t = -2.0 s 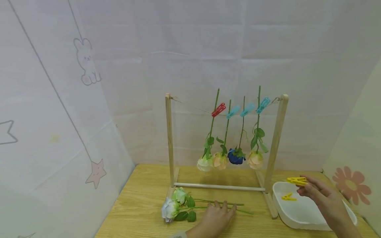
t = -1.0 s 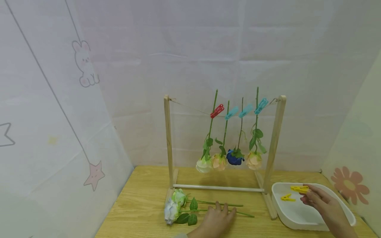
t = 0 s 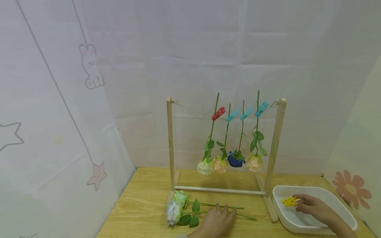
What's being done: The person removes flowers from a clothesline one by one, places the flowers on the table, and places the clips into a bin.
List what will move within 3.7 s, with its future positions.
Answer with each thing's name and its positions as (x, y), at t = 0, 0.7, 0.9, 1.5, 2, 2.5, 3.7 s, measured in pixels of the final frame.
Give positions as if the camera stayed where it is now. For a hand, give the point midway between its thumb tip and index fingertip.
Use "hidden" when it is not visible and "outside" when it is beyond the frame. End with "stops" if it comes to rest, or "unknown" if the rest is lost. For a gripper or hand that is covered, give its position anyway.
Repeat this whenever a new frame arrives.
left hand: (228, 216) (225, 210) (222, 204) (211, 180) (207, 168) (203, 156) (201, 134)
right hand: (290, 201) (290, 205) (292, 206) (294, 198) (287, 186) (278, 171) (252, 139)

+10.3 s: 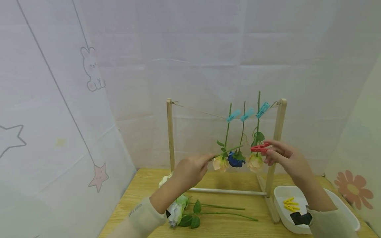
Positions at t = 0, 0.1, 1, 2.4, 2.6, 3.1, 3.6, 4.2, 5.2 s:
cream white rose: (174, 177) (172, 178) (174, 188) (180, 194) (180, 194) (181, 196) (180, 196) (179, 196) (181, 199)
red clothespin: (261, 148) (264, 152) (286, 176) (301, 192) (302, 194) (301, 195) (301, 197) (302, 198) (305, 203)
left hand: (208, 159) (208, 161) (214, 182) (219, 201) (218, 204) (220, 211) (219, 208) stops
right hand: (261, 147) (265, 150) (288, 175) (301, 191) (302, 194) (301, 195) (300, 196) (299, 197) (304, 201)

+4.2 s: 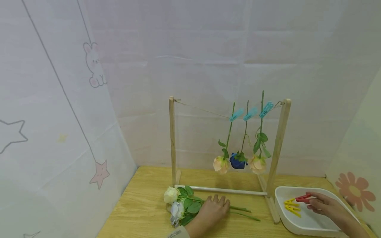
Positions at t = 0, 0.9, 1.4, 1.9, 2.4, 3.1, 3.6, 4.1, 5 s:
red clothespin: (304, 199) (307, 204) (308, 207) stops
left hand: (221, 206) (219, 206) (217, 202) (216, 190) (210, 169) (209, 159) (207, 151) (211, 142) unknown

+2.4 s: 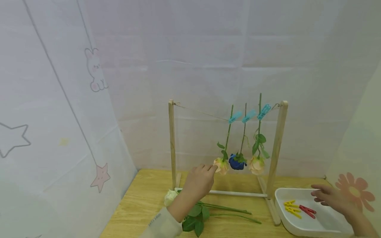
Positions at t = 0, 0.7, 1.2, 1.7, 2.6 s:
left hand: (210, 171) (209, 160) (206, 153) (210, 144) unknown
right hand: (308, 189) (295, 170) (286, 154) (275, 136) unknown

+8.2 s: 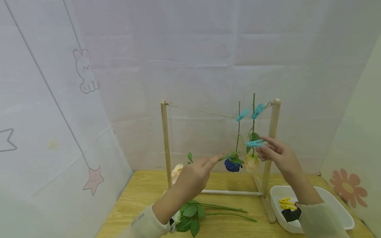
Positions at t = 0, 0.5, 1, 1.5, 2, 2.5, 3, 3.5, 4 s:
peach rose: (183, 169) (179, 175) (173, 195) (172, 211) (173, 223) (177, 228) (177, 228) (178, 229) (179, 235)
light blue clothespin: (256, 143) (263, 151) (272, 158) (283, 164) (285, 168) (288, 172) (293, 180) (298, 187) (301, 192)
left hand: (210, 161) (216, 175) (215, 196) (219, 212) (222, 225) (224, 229) (224, 235) outside outside
right hand: (256, 142) (264, 149) (273, 157) (283, 164) (286, 168) (288, 173) (293, 180) (299, 187) (302, 192)

